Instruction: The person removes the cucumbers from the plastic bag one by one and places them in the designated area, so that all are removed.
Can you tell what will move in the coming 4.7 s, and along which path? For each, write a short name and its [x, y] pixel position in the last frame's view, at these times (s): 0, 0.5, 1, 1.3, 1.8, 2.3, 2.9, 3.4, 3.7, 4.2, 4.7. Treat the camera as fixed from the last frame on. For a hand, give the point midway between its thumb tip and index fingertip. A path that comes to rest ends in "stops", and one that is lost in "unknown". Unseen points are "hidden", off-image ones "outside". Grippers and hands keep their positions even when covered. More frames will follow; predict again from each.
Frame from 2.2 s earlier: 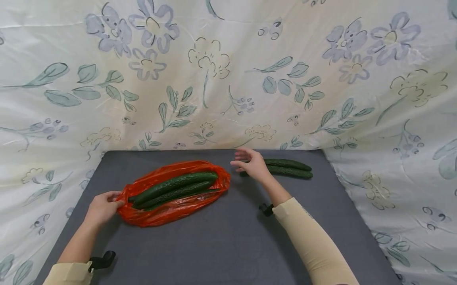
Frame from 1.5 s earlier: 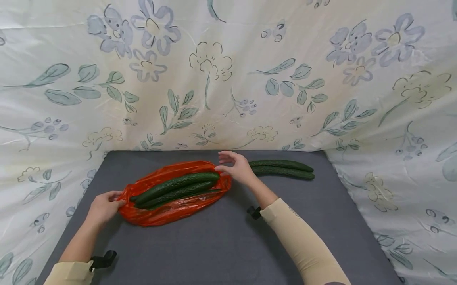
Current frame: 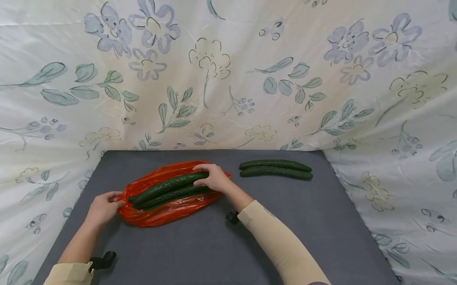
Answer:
curved green cucumber: [173, 183] [173, 185] [172, 184] [171, 183] [171, 176] [182, 169] [206, 161] [221, 160] [230, 161] [245, 163] [258, 164]
right hand: [194, 177] [191, 179] [191, 178] [193, 175] [196, 170] [205, 166] [226, 158] [241, 158] [249, 160] [263, 163] [274, 165]

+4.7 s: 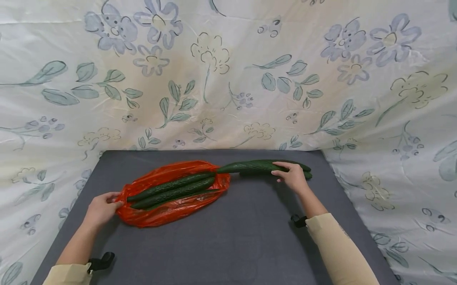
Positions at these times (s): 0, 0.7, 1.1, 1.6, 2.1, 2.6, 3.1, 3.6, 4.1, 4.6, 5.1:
curved green cucumber: [257, 165] [270, 170] [274, 175] [276, 178] stops
left hand: [121, 199] [120, 199] [121, 200] [122, 200] [122, 200] [122, 199] [124, 199] [126, 198] [131, 200] [136, 202] [137, 205]
right hand: [274, 167] [289, 173] [292, 177] [293, 179] [293, 178] [288, 172] [281, 166] [271, 164] [264, 163] [245, 161] [213, 165]

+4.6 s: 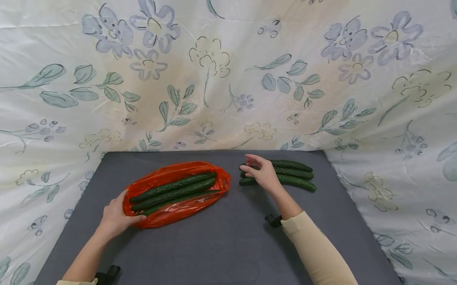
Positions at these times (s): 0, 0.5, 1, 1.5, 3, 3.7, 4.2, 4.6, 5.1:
right hand: [245, 162] [213, 166] [198, 178] [197, 187] [199, 200] [197, 196] [199, 193] [199, 193] [196, 189]

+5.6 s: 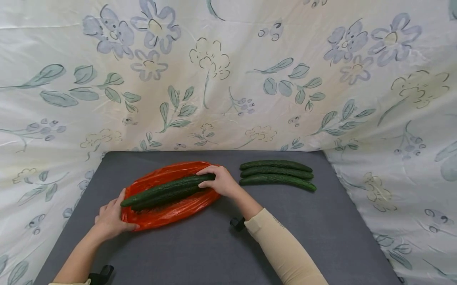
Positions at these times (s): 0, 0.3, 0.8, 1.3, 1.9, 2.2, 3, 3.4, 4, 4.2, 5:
long green cucumber: [171, 187] [170, 183] [174, 176] [196, 169] [219, 169] [230, 171] [246, 175] [256, 177] [269, 181] [274, 182] [277, 189]
left hand: [132, 207] [133, 205] [128, 200] [124, 199] stops
right hand: [198, 181] [199, 177] [205, 173] [223, 168] [244, 169] [253, 172] [270, 176] [279, 178] [292, 183] [296, 186] [300, 191]

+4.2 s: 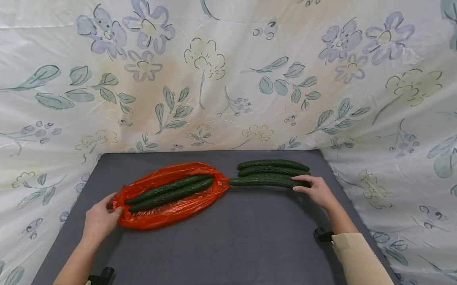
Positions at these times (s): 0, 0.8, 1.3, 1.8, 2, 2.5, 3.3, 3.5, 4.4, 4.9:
right hand: [294, 184] [298, 189] [298, 190] [298, 189] [297, 187] [289, 176] [265, 166] [257, 166] [220, 168] [204, 172]

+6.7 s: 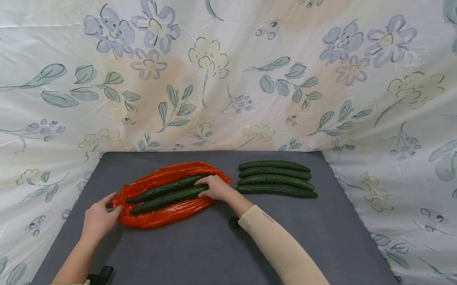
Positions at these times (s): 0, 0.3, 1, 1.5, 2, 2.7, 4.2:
dark green cucumber: [171, 197] [171, 198] [171, 198] [171, 196] [168, 189] [175, 175] [236, 183]
right hand: [197, 191] [195, 191] [192, 193] [193, 189] [192, 184] [204, 173] [260, 184]

